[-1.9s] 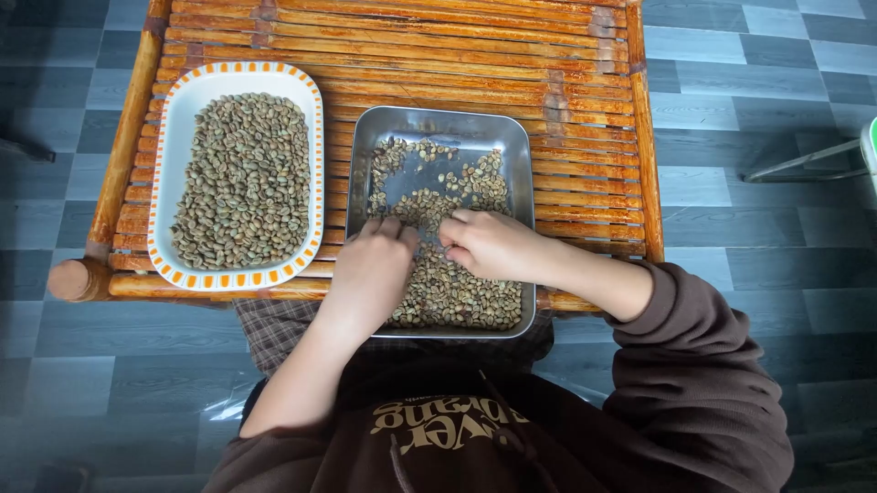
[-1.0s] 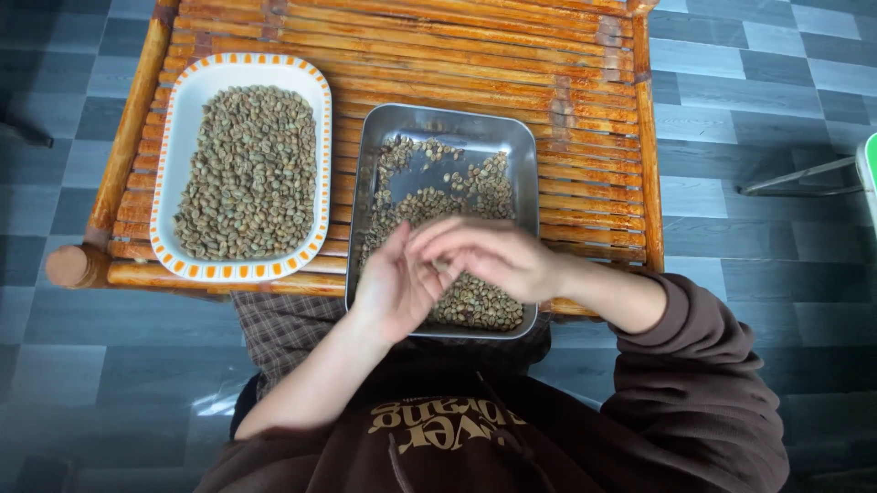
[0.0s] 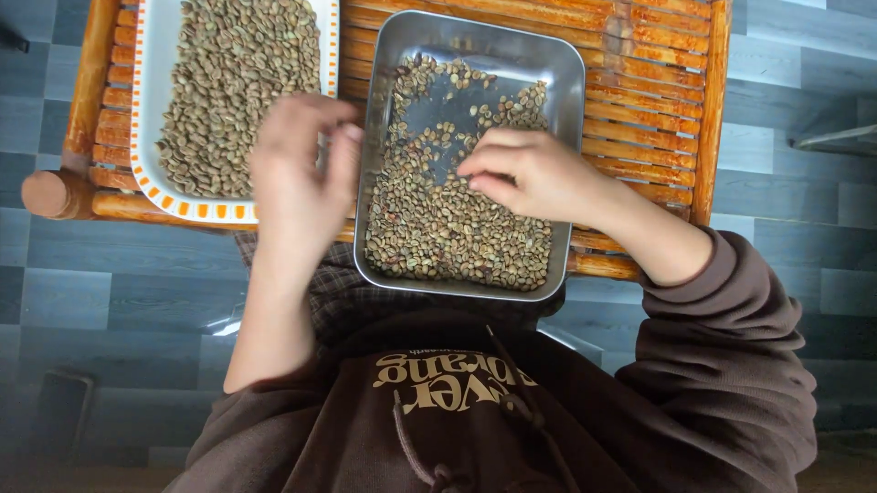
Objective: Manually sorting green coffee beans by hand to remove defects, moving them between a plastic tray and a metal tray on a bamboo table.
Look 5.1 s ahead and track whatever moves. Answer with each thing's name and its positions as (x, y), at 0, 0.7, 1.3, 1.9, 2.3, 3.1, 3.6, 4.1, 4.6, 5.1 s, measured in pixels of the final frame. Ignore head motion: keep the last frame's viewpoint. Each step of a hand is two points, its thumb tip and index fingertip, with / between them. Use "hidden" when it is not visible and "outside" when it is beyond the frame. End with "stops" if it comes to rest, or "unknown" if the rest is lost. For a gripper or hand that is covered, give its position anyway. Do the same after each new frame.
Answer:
left hand: (349, 130)/(349, 117) (445, 211)/(452, 202) (439, 205)/(454, 205) (437, 163)/(460, 154) (406, 141)/(439, 136) (442, 210)/(449, 202) (447, 213)/(455, 205) (425, 202)/(449, 185) (440, 227)/(447, 221) (438, 216)/(458, 205)
right hand: (476, 180)/(460, 173) (471, 174)/(460, 176) (473, 220)/(481, 204) (485, 154)/(469, 153) (481, 170)/(463, 167) (473, 190)/(462, 191) (480, 187)/(470, 200) (471, 225)/(475, 215) (475, 215)/(479, 218) (486, 187)/(481, 193)

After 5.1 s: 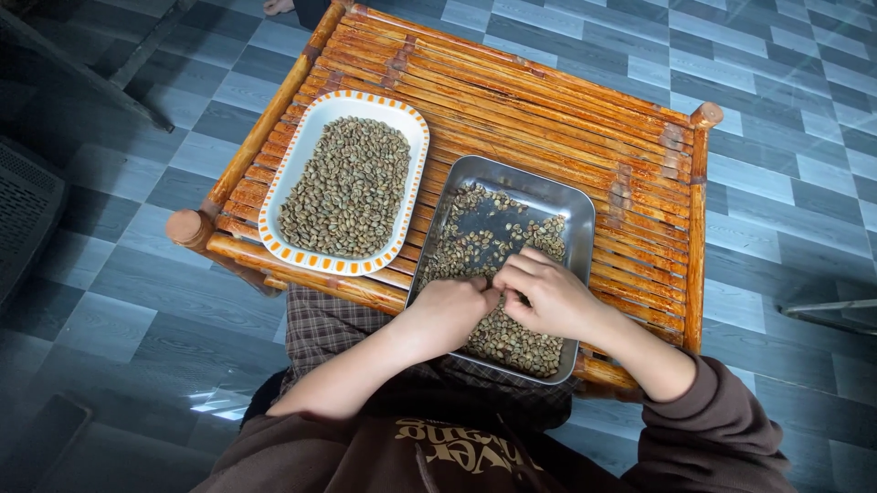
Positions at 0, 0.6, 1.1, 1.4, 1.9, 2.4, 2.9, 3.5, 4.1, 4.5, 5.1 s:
left hand: (468, 307)/(485, 301) (427, 246)/(457, 222) (439, 243)/(442, 240) (466, 304)/(471, 291) (470, 288)/(487, 284) (486, 288)/(490, 277) (495, 272)/(491, 271) (489, 269)/(486, 271) (402, 211)/(397, 213) (310, 216)/(309, 191) (385, 241)/(385, 233)
right hand: (510, 289)/(506, 293) (497, 336)/(495, 332) (511, 292)/(506, 297) (504, 313)/(509, 310) (504, 296)/(507, 297) (512, 284)/(512, 281) (501, 268)/(497, 270) (506, 264)/(504, 273) (518, 236)/(507, 251) (461, 234)/(426, 201) (485, 307)/(464, 304)

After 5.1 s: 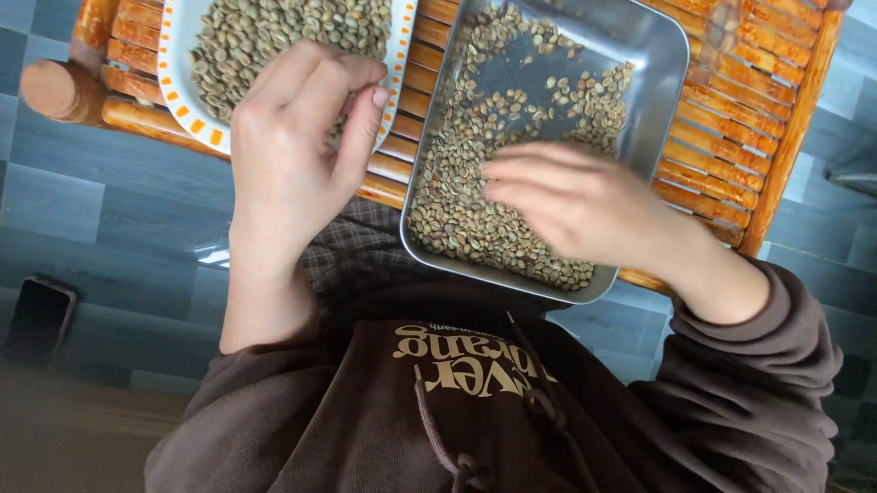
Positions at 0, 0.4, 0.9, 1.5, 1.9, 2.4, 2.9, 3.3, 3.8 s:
small bunch of green coffee beans: hidden hidden hidden (509, 208) (509, 212) (547, 184) hidden hidden hidden
left hand: (377, 89)/(376, 75) (407, 114)/(406, 107) (420, 124)/(417, 117) (496, 218)/(511, 188) (488, 211)/(495, 203) (474, 188)/(500, 186) (492, 209)/(484, 204) (479, 224)/(484, 207) (493, 200)/(495, 200)
right hand: (519, 193)/(492, 187) (453, 237)/(429, 214) (473, 227)/(468, 226) (531, 210)/(501, 188) (528, 211)/(496, 188) (533, 199)/(513, 184) (564, 155)/(538, 116) (543, 211)/(535, 214) (533, 215)/(530, 219)

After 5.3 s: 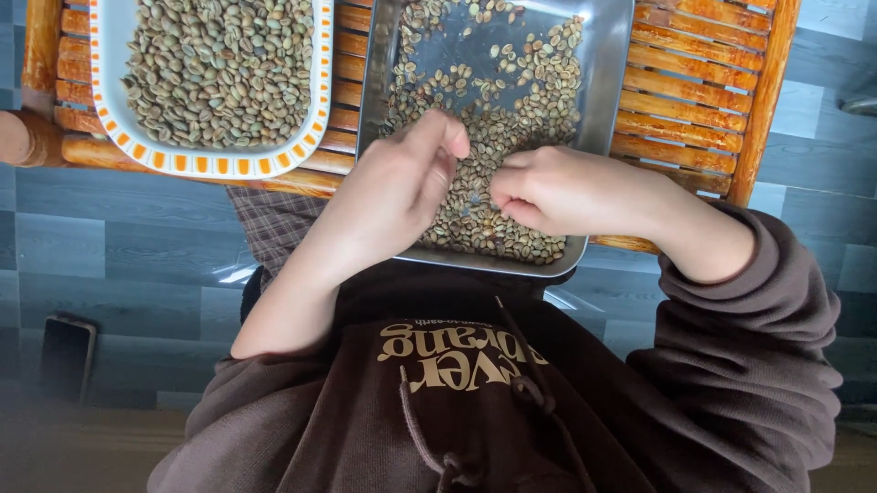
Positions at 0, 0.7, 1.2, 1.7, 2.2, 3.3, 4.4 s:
left hand: (440, 158)/(463, 149) (445, 176)/(454, 173) (466, 210)/(476, 207) (434, 152)/(454, 144) (449, 212)/(449, 195) (444, 205)/(447, 195) (453, 203)/(445, 195)
right hand: (511, 207)/(516, 211) (504, 223)/(504, 213) (539, 171)/(533, 179) (515, 204)/(509, 207) (521, 185)/(519, 189) (512, 159)/(503, 163) (496, 193)/(496, 189)

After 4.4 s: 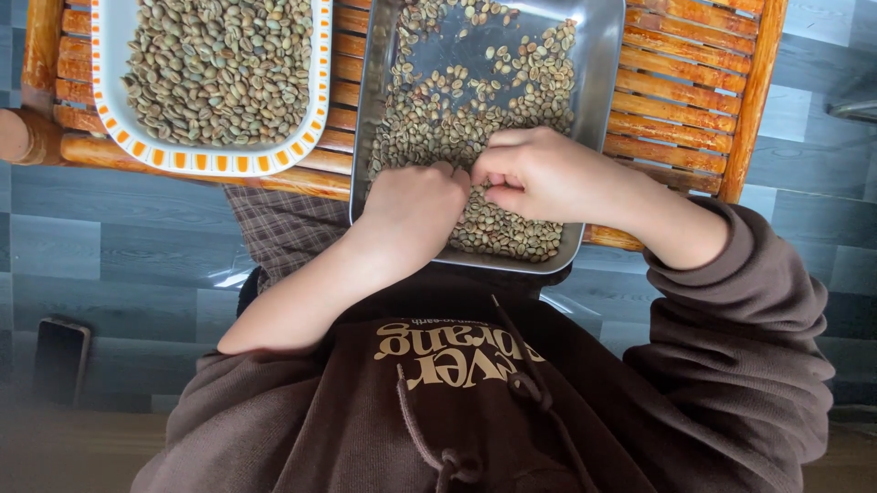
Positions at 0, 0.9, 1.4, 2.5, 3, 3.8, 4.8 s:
small bunch of green coffee beans: hidden (513, 140) hidden hidden hidden (431, 146) hidden
left hand: (451, 204)/(443, 196) (439, 198)/(441, 189) (409, 147)/(442, 156) (421, 227)/(418, 220) (413, 218)/(416, 216) (399, 84)/(450, 99) (415, 168)/(422, 157)
right hand: (494, 193)/(493, 190) (522, 144)/(501, 143) (489, 206)/(487, 199) (457, 225)/(454, 219) (469, 217)/(472, 208) (464, 129)/(419, 114) (491, 169)/(474, 164)

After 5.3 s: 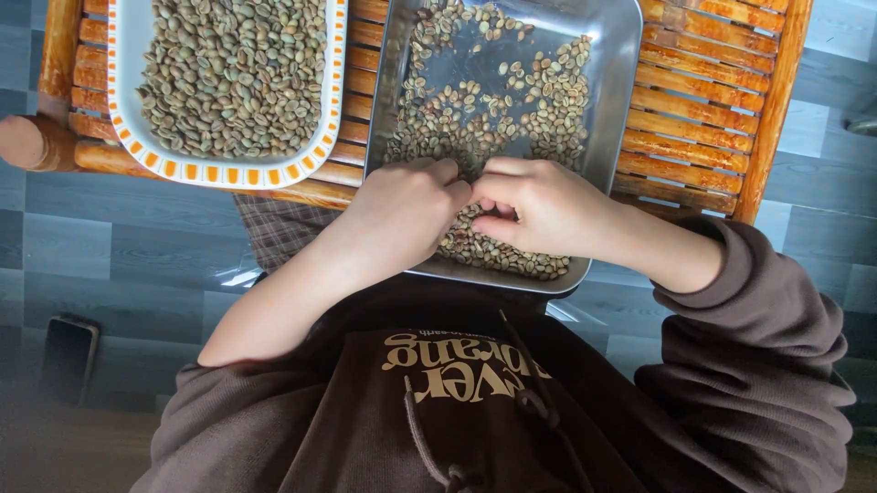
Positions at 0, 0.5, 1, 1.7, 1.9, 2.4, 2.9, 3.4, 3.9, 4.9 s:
left hand: (446, 208)/(453, 201) (427, 191)/(456, 190) (440, 213)/(436, 213) (428, 172)/(459, 167) (441, 188)/(457, 183) (438, 217)/(447, 206) (438, 205)/(445, 204) (456, 208)/(455, 200) (462, 218)/(459, 211) (336, 66)/(334, 95)
right hand: (482, 222)/(489, 208) (504, 176)/(495, 179) (485, 201)/(478, 191) (481, 191)/(471, 198) (468, 218)/(464, 212) (506, 159)/(502, 175) (502, 238)/(493, 226) (485, 229)/(491, 227) (518, 194)/(518, 196) (436, 121)/(415, 131)

